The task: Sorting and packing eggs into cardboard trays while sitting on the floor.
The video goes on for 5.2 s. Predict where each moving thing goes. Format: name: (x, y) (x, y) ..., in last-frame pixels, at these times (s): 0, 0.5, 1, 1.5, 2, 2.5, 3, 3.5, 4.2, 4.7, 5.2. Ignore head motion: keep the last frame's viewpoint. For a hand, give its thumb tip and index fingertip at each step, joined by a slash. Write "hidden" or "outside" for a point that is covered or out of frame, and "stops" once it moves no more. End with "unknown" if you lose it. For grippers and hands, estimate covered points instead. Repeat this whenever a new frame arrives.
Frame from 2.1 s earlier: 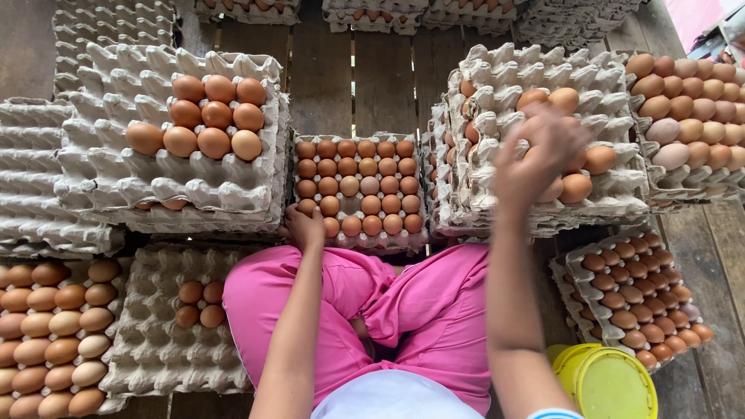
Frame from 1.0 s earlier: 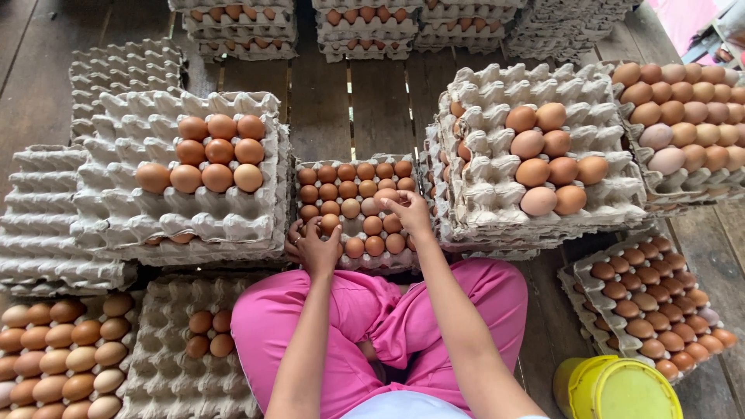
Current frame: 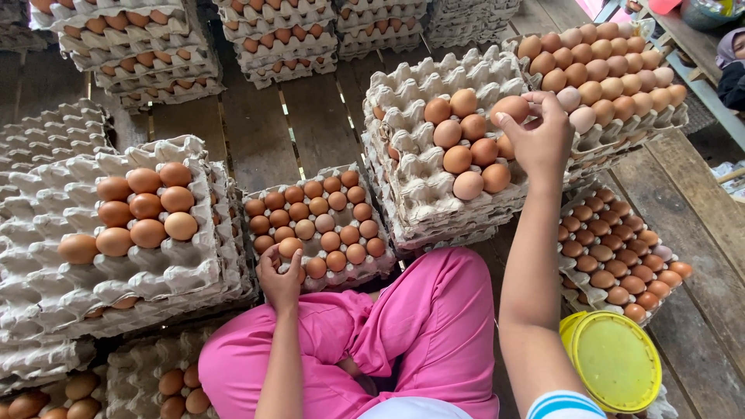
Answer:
brown egg: (473, 127) (473, 127) (476, 127) (533, 115) stops
light brown egg: (290, 248) (294, 248) (292, 249) (294, 247) (295, 246) (288, 264) (276, 266) stops
yellowish tan egg: (319, 206) (319, 206) (319, 206) (319, 206) (319, 206) (319, 206) (319, 206) (320, 202) (394, 187) (486, 128) (485, 126)
left hand: (303, 252)/(279, 246) (305, 253)/(283, 247) (304, 254)/(282, 248) (306, 252)/(284, 247) (306, 253)/(284, 245) (274, 250)/(279, 245) (260, 263)/(271, 250) stops
right hand: (500, 116)/(522, 98) (499, 136)/(509, 110) (471, 139)/(482, 112) (523, 123)/(538, 104) (528, 130)/(539, 95) (302, 251)/(295, 237) (326, 213)/(327, 205) (319, 212)/(325, 196) (406, 206)/(405, 166) (480, 141)/(490, 117) (484, 136)/(488, 115)

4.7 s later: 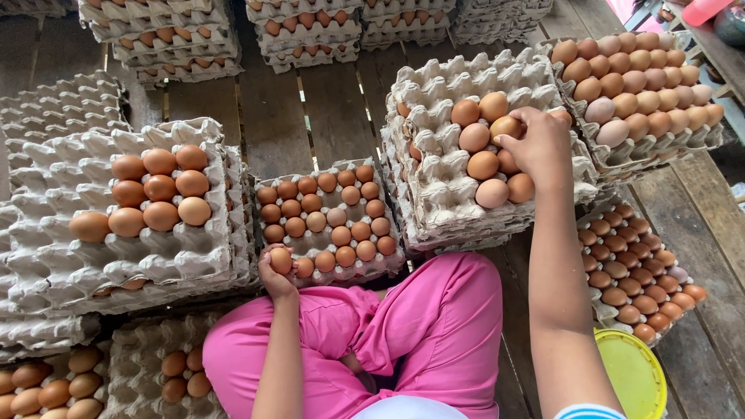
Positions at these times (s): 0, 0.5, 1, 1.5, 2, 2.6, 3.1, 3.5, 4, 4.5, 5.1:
light brown egg: (279, 260) (280, 259) (280, 261) (284, 260) (283, 258) (278, 266) (286, 262) (286, 261) (287, 259) (315, 256) (555, 172)
brown egg: (361, 230) (361, 230) (361, 230) (357, 230) (345, 229) (441, 157) (523, 94) stops
left hand: (264, 253)/(275, 245) (264, 254)/(276, 245) (264, 255)/(275, 246) (267, 252)/(279, 244) (267, 250)/(278, 242) (262, 257)/(273, 249) (273, 256)/(286, 247) (272, 257)/(285, 247) (275, 253)/(276, 241) (278, 252)/(272, 236) (306, 261)/(287, 247)
right hand: (498, 142)/(510, 118) (502, 138)/(508, 116) (543, 188)/(541, 179) (355, 241)/(352, 218) (345, 229)/(351, 210) (434, 181)/(456, 140) (525, 108)/(533, 87) (528, 111)/(534, 92) (311, 248)/(308, 230) (311, 270)/(307, 243) (541, 173)/(580, 163)

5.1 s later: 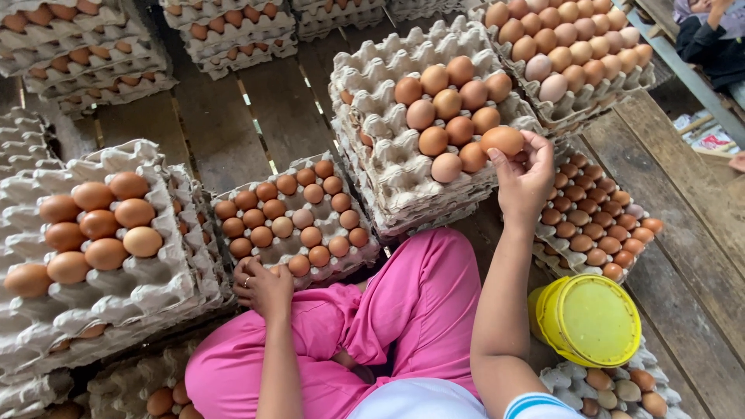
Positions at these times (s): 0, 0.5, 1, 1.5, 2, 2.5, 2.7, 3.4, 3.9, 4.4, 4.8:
orange-brown egg: (319, 256) (319, 256) (319, 256) (317, 251) (326, 243) (373, 136) (402, 60) (404, 69) stops
light brown egg: (299, 265) (299, 265) (299, 265) (297, 259) (284, 250) (270, 258) (269, 257) (265, 262) (262, 269) (263, 271) (264, 280)
reddish brown egg: (274, 208) (274, 208) (274, 208) (274, 208) (274, 208) (274, 208) (274, 208) (274, 208) (270, 208) (266, 213) (308, 264)
left hand: (280, 269)/(257, 259) (290, 274)/(267, 261) (294, 276)/(277, 261) (306, 273)/(291, 251) (288, 261)/(267, 245) (252, 262)/(270, 250) (256, 264)/(269, 245) (244, 259)/(261, 246) (251, 261)/(253, 256) (253, 262)/(254, 258) (253, 272)/(253, 267)
right hand: (488, 144)/(522, 129) (488, 152)/(505, 129) (380, 235)/(374, 232) (324, 259)/(308, 243) (323, 260)/(329, 222) (363, 163)/(373, 116) (392, 78)/(401, 48) (287, 177)/(278, 151) (263, 219)/(265, 202) (261, 207)/(261, 194) (304, 251)/(297, 251)

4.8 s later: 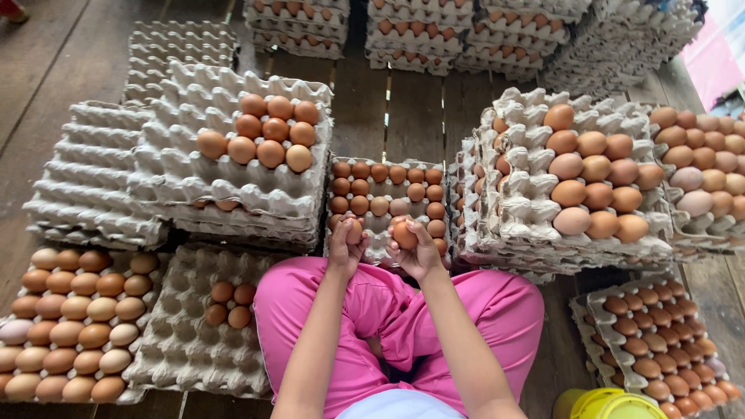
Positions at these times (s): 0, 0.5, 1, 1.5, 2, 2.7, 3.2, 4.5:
reddish brown egg: (404, 234) (417, 251) (440, 246) (432, 231) (445, 212) stops
right hand: (408, 221)/(401, 218) (422, 231)/(417, 235) (457, 220)/(445, 231) (450, 219)/(439, 218) (444, 223)/(456, 197) (459, 220)/(466, 196) stops

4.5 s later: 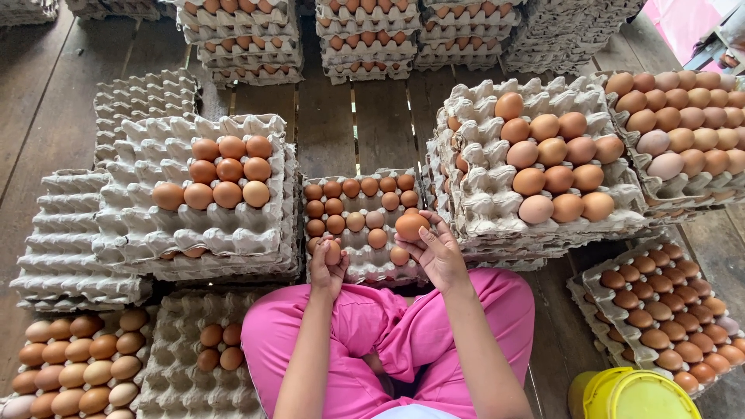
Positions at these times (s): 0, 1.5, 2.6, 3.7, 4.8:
reddish brown egg: (412, 227) (406, 238) (532, 100) stops
right hand: (421, 228)/(422, 211) (407, 249)/(412, 216) (534, 99)/(539, 72) (371, 194)/(370, 184) (316, 190)/(323, 176)

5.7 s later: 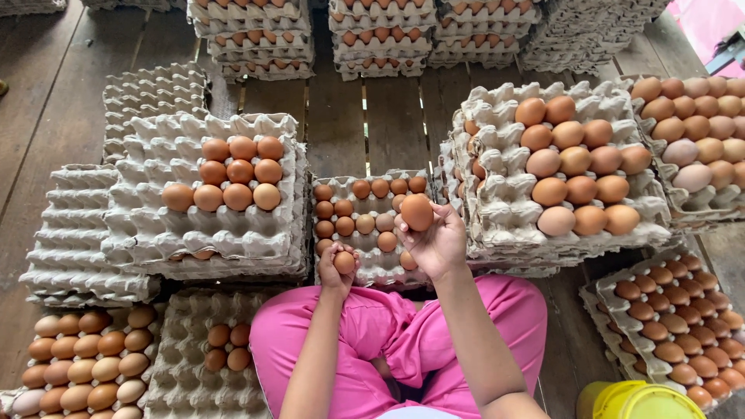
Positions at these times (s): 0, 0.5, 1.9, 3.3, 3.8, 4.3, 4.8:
light brown egg: (343, 262) (340, 265) (373, 270) (517, 191) stops
reddish brown egg: (417, 212) (532, 167) (593, 113) stops
light brown egg: hidden hidden hidden (347, 265) (349, 264) (353, 251) (341, 246)
left hand: (334, 243)/(339, 250) (331, 246)/(337, 252) (359, 258)/(380, 250) (339, 278)/(330, 265) (353, 278)/(339, 260) (363, 264)/(348, 245) (338, 248)/(338, 232)
right hand: (435, 199)/(422, 201) (540, 176)/(559, 152) (387, 284)/(387, 257) (506, 204)/(523, 178) (428, 227)/(423, 219) (377, 245)/(384, 230) (384, 248)/(391, 225)

